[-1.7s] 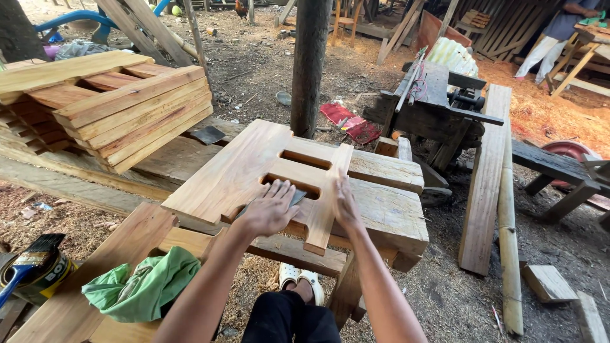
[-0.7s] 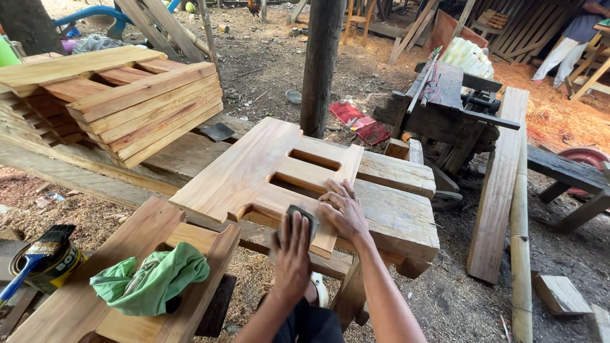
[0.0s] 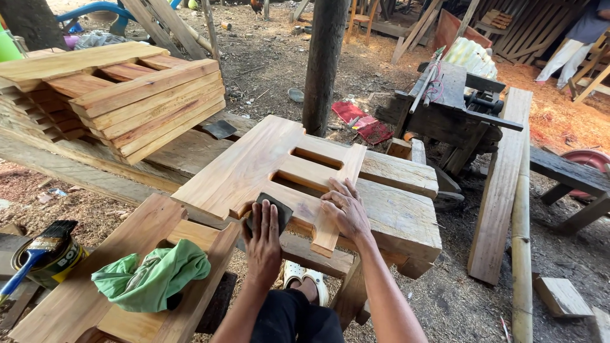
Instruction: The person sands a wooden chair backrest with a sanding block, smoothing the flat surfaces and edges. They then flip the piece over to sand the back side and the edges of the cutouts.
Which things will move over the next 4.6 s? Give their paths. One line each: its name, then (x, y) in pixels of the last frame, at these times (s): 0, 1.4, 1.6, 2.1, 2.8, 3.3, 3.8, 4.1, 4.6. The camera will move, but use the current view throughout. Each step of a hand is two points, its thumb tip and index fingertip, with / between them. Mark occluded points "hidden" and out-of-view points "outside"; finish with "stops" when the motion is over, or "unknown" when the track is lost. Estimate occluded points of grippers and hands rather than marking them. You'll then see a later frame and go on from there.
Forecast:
dark sanding block: (273, 212) (286, 221) (272, 211) (279, 218) (283, 220) (279, 214) (271, 213) (277, 220) (269, 214)
left hand: (271, 234)/(278, 210) (298, 232)/(278, 214) (289, 221)/(265, 202) (301, 229)/(272, 207) (298, 237)/(273, 210) (287, 230)/(271, 204) (278, 228)/(260, 198) (284, 239)/(266, 205) (276, 230)/(268, 200)
right hand: (324, 205)/(322, 200) (316, 196)/(316, 194) stops

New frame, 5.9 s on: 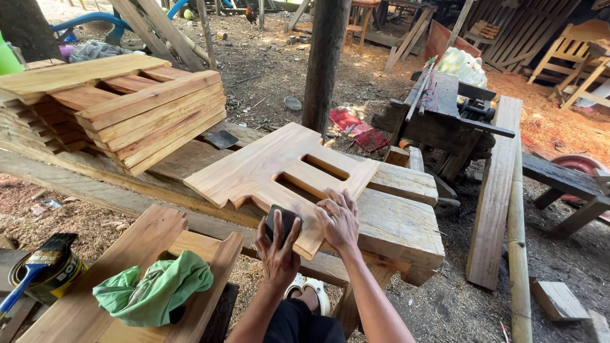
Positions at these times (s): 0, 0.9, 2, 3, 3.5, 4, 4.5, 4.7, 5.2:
dark sanding block: (281, 224) (282, 224) (262, 214) (285, 228) (288, 232) (277, 224) (256, 212) (281, 224) (271, 219)
left hand: (287, 241)/(297, 221) (291, 243)/(296, 218) (273, 234)/(270, 206) (304, 237)/(280, 220) (298, 243)/(279, 222) (292, 241)/(271, 216) (264, 235)/(269, 204) (273, 237)/(285, 211) (264, 236)/(284, 211)

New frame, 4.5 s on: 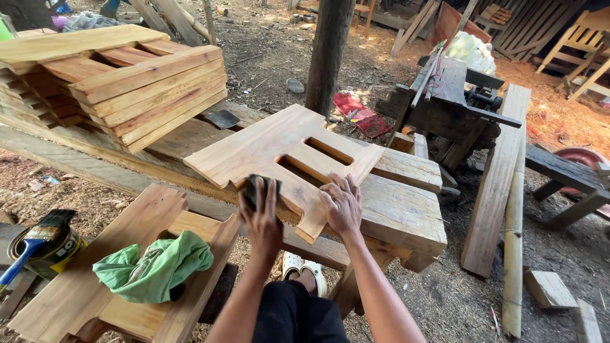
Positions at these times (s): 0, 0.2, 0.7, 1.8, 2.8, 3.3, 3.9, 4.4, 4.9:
wooden chair backrest with two slots: (289, 154) (290, 155) (292, 153) (293, 159) (290, 166) stops
dark sanding block: (260, 192) (286, 206) (276, 200) (249, 261) (256, 207) (257, 197) (256, 204) (259, 198) (261, 196)
left hand: (268, 216)/(275, 185) (277, 219)/(290, 193) (268, 217)/(289, 193) (257, 265)/(249, 244) (260, 222)/(255, 199) (264, 212)/(257, 188) (263, 214)/(258, 191) (265, 211)/(258, 190) (267, 212)/(264, 190)
right hand: (322, 194)/(322, 190) (322, 193)/(322, 189) (325, 191)/(323, 187) (262, 194)/(299, 169) (280, 222)/(299, 187) (283, 226)/(301, 186) (285, 227)/(303, 188) (284, 226)/(303, 187) (290, 220)/(303, 189)

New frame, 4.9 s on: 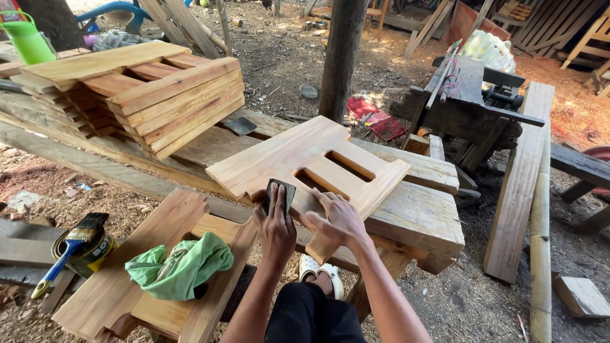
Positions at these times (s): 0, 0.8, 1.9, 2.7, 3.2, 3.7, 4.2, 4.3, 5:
wooden chair backrest with two slots: (310, 168) (309, 168) (309, 168) (308, 166) (307, 167) (307, 167) (308, 168) (306, 165) (299, 150)
dark sanding block: (278, 196) (276, 199) (295, 223) (292, 225) (302, 233) (301, 232) (303, 244) (295, 257) (274, 224)
left hand: (285, 212)/(281, 190) (283, 213)/(278, 193) (291, 237)/(289, 210) (307, 234)/(286, 215) (320, 242)/(295, 223) (319, 237)/(294, 219) (307, 257)/(298, 234) (301, 270)/(295, 245) (286, 236)/(284, 217)
right hand: (306, 220)/(318, 189) (323, 203)/(319, 199) (330, 202)/(324, 201) (329, 201)/(323, 201) (328, 200)/(322, 200) (330, 202)/(323, 203) (333, 207)/(325, 203) (322, 233)/(316, 217) (312, 169)/(301, 160)

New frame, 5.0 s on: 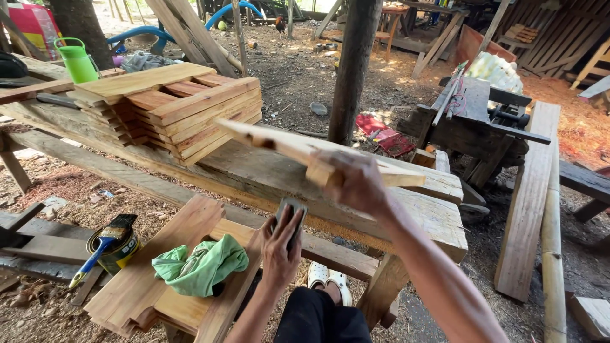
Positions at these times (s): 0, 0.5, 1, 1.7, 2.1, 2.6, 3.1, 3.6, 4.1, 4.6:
wooden chair backrest with two slots: (315, 152) (305, 116) (312, 108) (310, 112) (323, 105) (345, 102) (344, 96) stops
dark sanding block: (290, 219) (304, 144) (324, 138) (321, 147) (348, 133) (327, 119) (325, 118) (349, 123) (339, 116) (347, 120)
left hand: (301, 231)/(299, 213) (313, 164)/(320, 140) (335, 154)/(342, 135) (333, 156)/(350, 140) (335, 149)/(356, 122) (340, 133)/(363, 114) (350, 136)/(351, 128) (356, 140)/(374, 116) (361, 134)/(381, 117) (366, 136)/(382, 119)
right hand: (326, 168)/(316, 160) (339, 116)/(351, 95) (366, 99)/(377, 86) (354, 103)/(373, 71) (385, 81)/(405, 53) (407, 65)/(424, 56) (409, 64)/(425, 54) (411, 62)/(427, 53) stops

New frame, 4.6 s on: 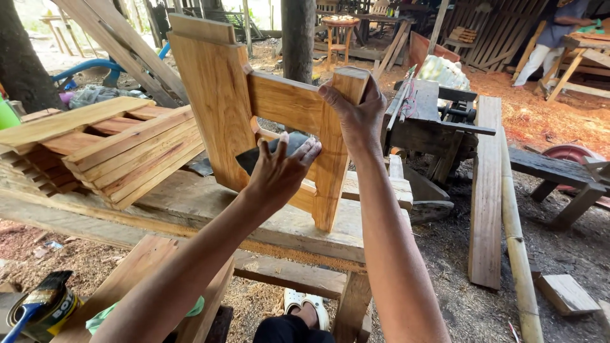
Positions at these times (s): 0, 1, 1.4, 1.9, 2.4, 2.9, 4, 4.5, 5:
dark sanding block: (278, 150) (274, 146) (257, 144) (271, 143) (258, 147) (288, 160) (261, 152) (267, 195) (264, 184)
left hand: (300, 163)/(314, 145) (283, 165)/(299, 141) (263, 156)/(283, 140) (266, 160)/(284, 141) (269, 160)/(282, 152) (285, 175)/(299, 151) (264, 174)/(278, 144) (272, 208)/(283, 185) (284, 196)/(296, 179)
right hand: (322, 90)/(342, 75) (325, 91)/(342, 78) (313, 96)/(332, 84) (314, 96)/(330, 83) (315, 95)/(331, 82) (317, 95)/(333, 84) (322, 93)/(340, 80) (318, 95)/(336, 79) (322, 92)/(341, 76)

